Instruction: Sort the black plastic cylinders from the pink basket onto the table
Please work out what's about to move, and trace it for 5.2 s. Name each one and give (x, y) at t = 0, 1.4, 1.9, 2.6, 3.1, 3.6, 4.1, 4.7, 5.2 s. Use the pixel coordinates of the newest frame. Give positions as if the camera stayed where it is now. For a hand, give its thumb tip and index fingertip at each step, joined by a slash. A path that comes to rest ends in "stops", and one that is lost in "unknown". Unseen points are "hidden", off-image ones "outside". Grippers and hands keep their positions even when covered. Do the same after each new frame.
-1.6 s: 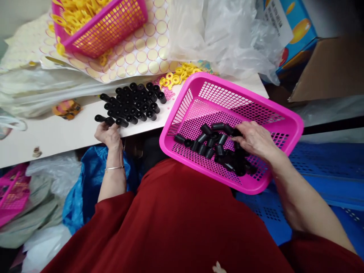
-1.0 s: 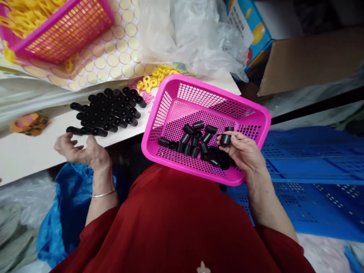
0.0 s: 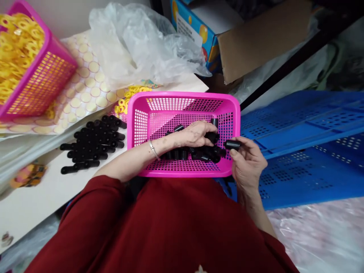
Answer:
black plastic cylinder: (232, 144) (203, 152) (83, 180) (68, 170) stops
black plastic cylinder: hidden hidden hidden hidden (213, 133) (204, 149) (236, 144) (238, 152) (233, 152)
black plastic cylinder: (212, 137) (197, 151) hidden hidden hidden hidden hidden hidden hidden
left hand: (210, 143)/(212, 139) (202, 159)/(204, 152) (91, 171)/(88, 176) (86, 165)/(72, 170) (165, 139)/(163, 135) (175, 135)/(181, 136) (202, 146)/(206, 148) (211, 145)/(213, 147) (217, 150)/(225, 147)
right hand: (227, 149)/(237, 138) (207, 166)/(207, 132) (209, 141)/(206, 132) (212, 154)/(205, 142) (216, 133)/(215, 133) (203, 150)/(202, 147) (231, 147)/(232, 133) (231, 156)/(238, 143) (227, 154)/(230, 143)

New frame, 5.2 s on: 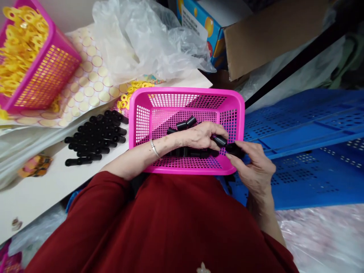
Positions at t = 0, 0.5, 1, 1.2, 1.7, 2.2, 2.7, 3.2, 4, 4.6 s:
black plastic cylinder: (235, 150) (228, 150) (206, 144) (147, 147) (108, 157) (94, 158) hidden hidden hidden hidden
black plastic cylinder: hidden hidden hidden hidden hidden hidden hidden (198, 129) (195, 137) (199, 138)
left hand: (218, 148)/(226, 145) (218, 153)/(219, 150) (212, 156)/(210, 150) (153, 151)/(145, 141) (113, 153)/(106, 154) (106, 155)/(92, 157) (111, 145)/(99, 144) (183, 141)/(186, 141) (188, 135)/(187, 131) (187, 139)/(191, 133)
right hand: (228, 152)/(231, 142) (222, 154)/(221, 141) (202, 159)/(208, 135) (221, 127)/(221, 118) (213, 134)/(213, 135) (208, 143)/(206, 137) (197, 128)/(201, 127) (199, 131)/(197, 131) (191, 138)/(193, 123) (192, 144)/(193, 134)

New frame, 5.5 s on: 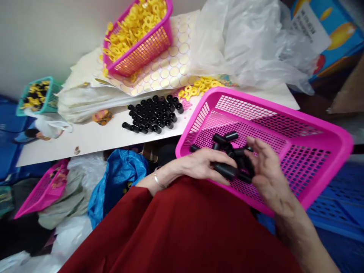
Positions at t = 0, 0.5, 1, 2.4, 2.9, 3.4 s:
black plastic cylinder: (226, 171) (146, 139) (147, 131) (160, 132) stops
black plastic cylinder: hidden hidden (278, 162) (316, 191) (328, 190) (321, 192)
left hand: (228, 185)/(235, 174) (156, 140)/(147, 136) (154, 133)/(149, 133) (265, 164)/(277, 168) (295, 181)/(314, 173) (317, 171)/(296, 161)

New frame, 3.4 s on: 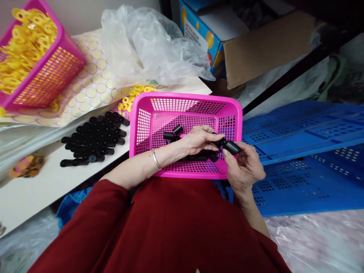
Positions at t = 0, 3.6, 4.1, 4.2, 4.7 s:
black plastic cylinder: (231, 148) (95, 169) (98, 164) (98, 163) (99, 159)
left hand: (226, 135)/(215, 134) (98, 164)/(95, 166) unknown
right hand: (224, 152)/(234, 143) (204, 154)/(209, 153) (216, 154)/(211, 151) (215, 153)/(211, 152) (201, 148)/(193, 139)

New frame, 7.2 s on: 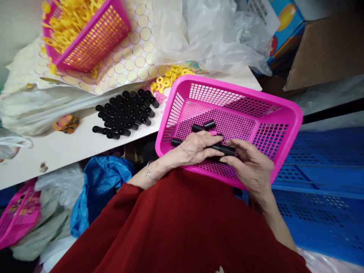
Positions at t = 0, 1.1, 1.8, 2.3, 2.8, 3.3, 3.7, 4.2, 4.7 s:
black plastic cylinder: (226, 150) (90, 147) (98, 139) stops
black plastic cylinder: hidden hidden (223, 160) (224, 158) (231, 160) (235, 151) (220, 152) stops
black plastic cylinder: hidden hidden hidden hidden (215, 147) (210, 149) (210, 155) (210, 156) hidden
left hand: (220, 155)/(227, 144) (95, 140)/(82, 141) (104, 146)/(89, 144) (211, 164)/(221, 155) (219, 152)/(214, 146) (216, 158)/(216, 148) (209, 158)/(218, 155) (212, 162)/(218, 159) (223, 167)/(222, 156)
right hand: (219, 157)/(227, 140) (240, 147)/(244, 145) (223, 163)/(220, 160) (221, 162)/(218, 157) (234, 150)/(223, 150) (243, 150)/(236, 144) (225, 155)/(222, 146) (224, 159)/(219, 150) (223, 157)/(222, 150)

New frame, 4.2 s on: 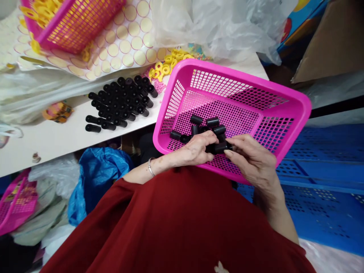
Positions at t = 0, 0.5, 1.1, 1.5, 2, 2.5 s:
black plastic cylinder: (220, 147) (220, 147) (149, 133) (113, 131) hidden hidden
black plastic cylinder: hidden hidden hidden hidden (221, 133) (241, 138)
left hand: (212, 155)/(218, 152) (224, 161)/(223, 149) (164, 136)/(151, 125) (122, 127)/(114, 126) (118, 129)/(106, 131) (220, 144)/(218, 146)
right hand: (226, 153)/(221, 143) (224, 150)/(224, 143) (231, 139)/(237, 131) (237, 135)/(239, 133) (221, 136)/(222, 136) (238, 143)/(242, 136)

